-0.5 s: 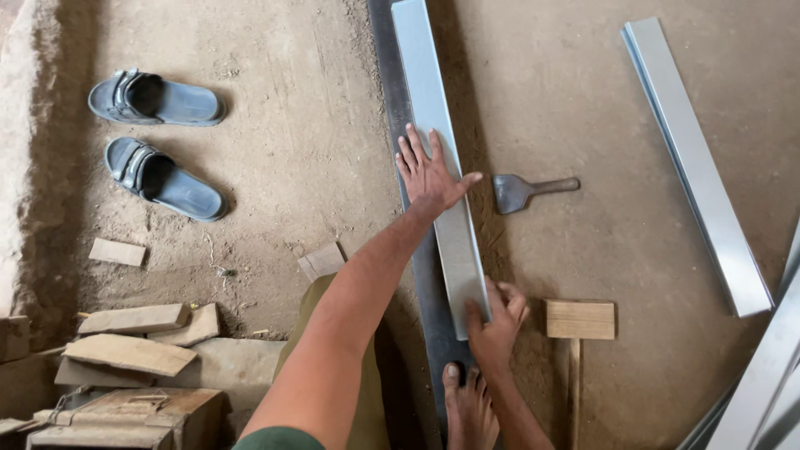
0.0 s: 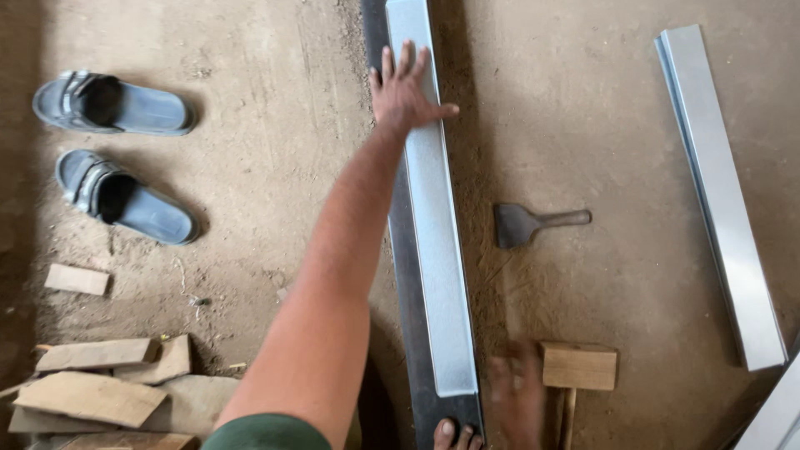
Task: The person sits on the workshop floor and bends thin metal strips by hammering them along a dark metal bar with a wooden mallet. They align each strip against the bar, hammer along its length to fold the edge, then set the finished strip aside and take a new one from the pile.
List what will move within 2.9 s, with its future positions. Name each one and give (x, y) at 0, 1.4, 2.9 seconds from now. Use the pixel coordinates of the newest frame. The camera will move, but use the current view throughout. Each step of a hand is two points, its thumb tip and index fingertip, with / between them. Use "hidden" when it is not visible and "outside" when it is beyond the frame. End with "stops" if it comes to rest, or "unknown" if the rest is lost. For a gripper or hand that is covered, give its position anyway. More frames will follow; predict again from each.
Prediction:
light blue-grey metal strip: (434, 200) (429, 161) (440, 224)
wooden mallet: (576, 375) outside (489, 181)
left hand: (454, 118)/(425, 39) (426, 119)/(414, 20) (430, 96)/(408, 104)
right hand: (501, 362)/(523, 343) (476, 72)/(472, 72) (506, 246)/(498, 231)

